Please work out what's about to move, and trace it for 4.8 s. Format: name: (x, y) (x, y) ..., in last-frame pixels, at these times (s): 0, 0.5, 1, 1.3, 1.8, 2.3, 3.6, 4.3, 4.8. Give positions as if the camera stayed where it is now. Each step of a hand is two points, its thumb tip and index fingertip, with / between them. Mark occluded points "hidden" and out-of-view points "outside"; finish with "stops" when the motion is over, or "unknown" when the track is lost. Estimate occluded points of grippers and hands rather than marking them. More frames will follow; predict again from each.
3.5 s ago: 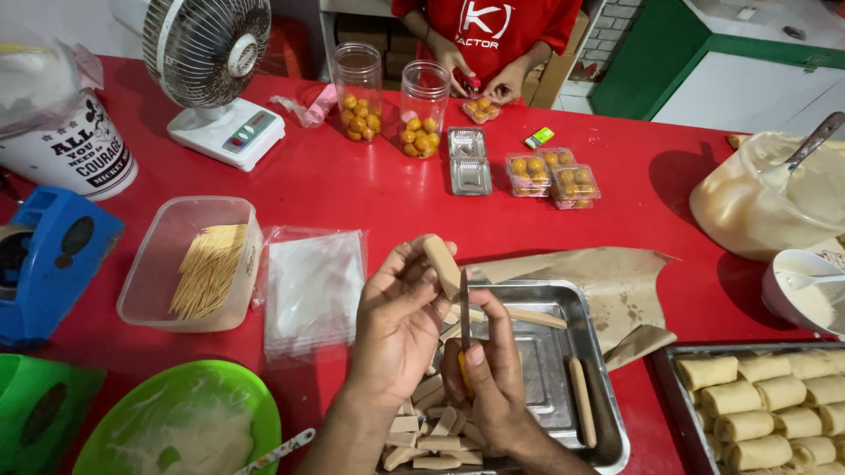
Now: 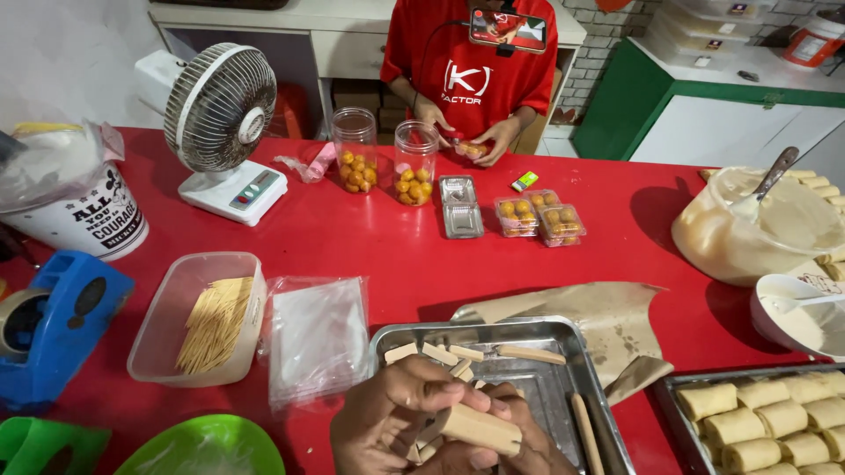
short peeled sausage piece: (481, 429) (483, 428) (482, 414) (476, 391) (476, 391) (461, 342) (469, 368) (468, 370) (455, 384)
small knife with yellow-orange handle: hidden hidden hidden hidden hidden (484, 379) (491, 395) (490, 396) hidden
left hand: (495, 454)/(454, 398) (499, 455)/(454, 398) (498, 438)/(451, 387) (489, 411)/(441, 375) (488, 411)/(436, 377) (469, 359)/(430, 342) (485, 385)/(471, 354) (485, 385)/(470, 357) (474, 396)/(484, 375)

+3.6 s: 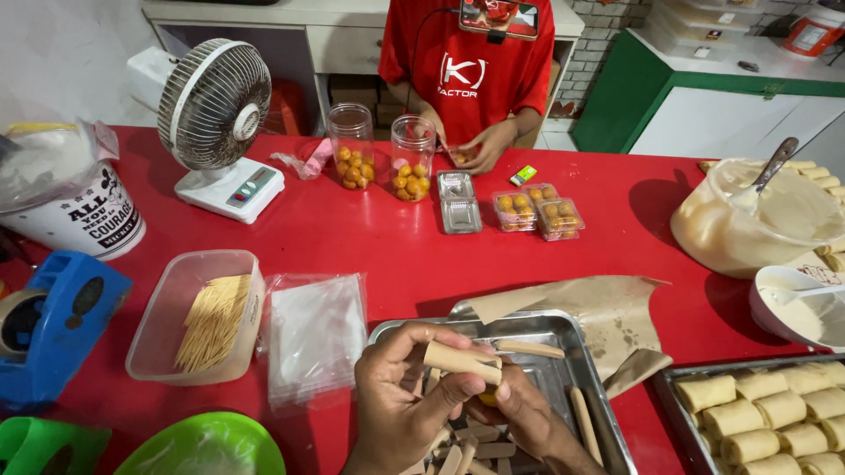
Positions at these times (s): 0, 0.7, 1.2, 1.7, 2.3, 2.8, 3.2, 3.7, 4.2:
short peeled sausage piece: (463, 362) (463, 363) (449, 377) (457, 384) (465, 384) (472, 386) stops
left hand: (479, 378)/(465, 347) (479, 377)/(465, 350) (467, 389)/(478, 368) (475, 398)/(484, 374) (478, 400)/(494, 373) (488, 404)/(498, 376) (491, 407)/(501, 378) stops
right hand: (499, 387)/(454, 413) (495, 390)/(463, 411) (501, 400)/(487, 408) (502, 404)/(482, 394) (501, 399)/(482, 393) (501, 401)/(483, 389) (500, 399)/(484, 395) stops

